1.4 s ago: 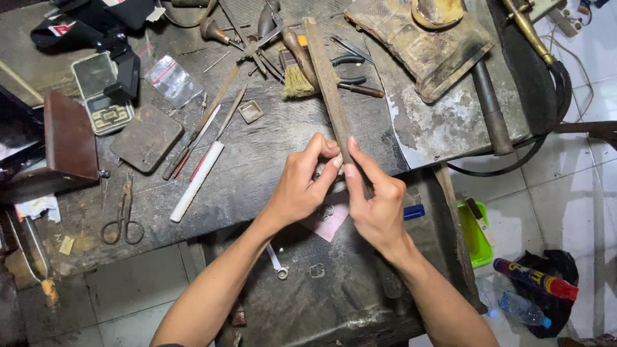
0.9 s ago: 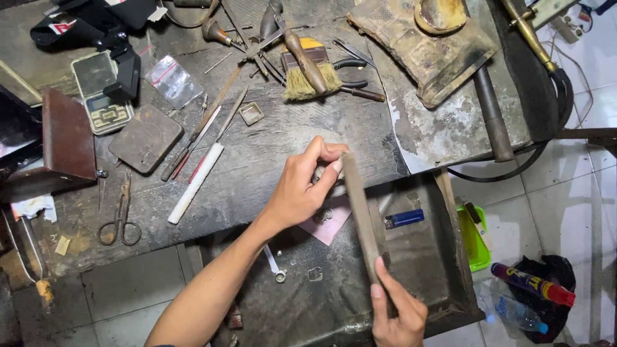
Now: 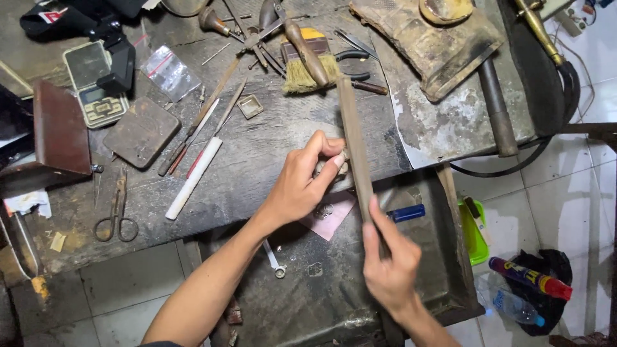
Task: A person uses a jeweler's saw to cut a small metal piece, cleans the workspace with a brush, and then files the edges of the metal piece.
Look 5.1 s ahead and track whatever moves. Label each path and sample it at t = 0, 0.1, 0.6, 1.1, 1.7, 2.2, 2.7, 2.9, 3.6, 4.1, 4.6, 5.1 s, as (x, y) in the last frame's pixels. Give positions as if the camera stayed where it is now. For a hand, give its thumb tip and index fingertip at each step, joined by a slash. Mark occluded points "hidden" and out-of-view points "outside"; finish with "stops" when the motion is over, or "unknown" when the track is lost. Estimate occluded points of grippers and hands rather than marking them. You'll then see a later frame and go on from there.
long flat metal file: (370, 218) (376, 257) (363, 209) (373, 179) (369, 214) (374, 183) (379, 259) (358, 181) (383, 285) (354, 167) (379, 286) (351, 153)
right hand: (368, 229)/(375, 203) (370, 261)/(380, 236) (360, 225)/(367, 201) (372, 196)/(373, 174) (364, 228)/(362, 207) (374, 201)/(376, 177) (369, 260)/(376, 236) (355, 201)/(362, 173) (375, 285)/(377, 264) (355, 186)/(355, 162) (373, 288)/(381, 265) (351, 179)/(357, 152)

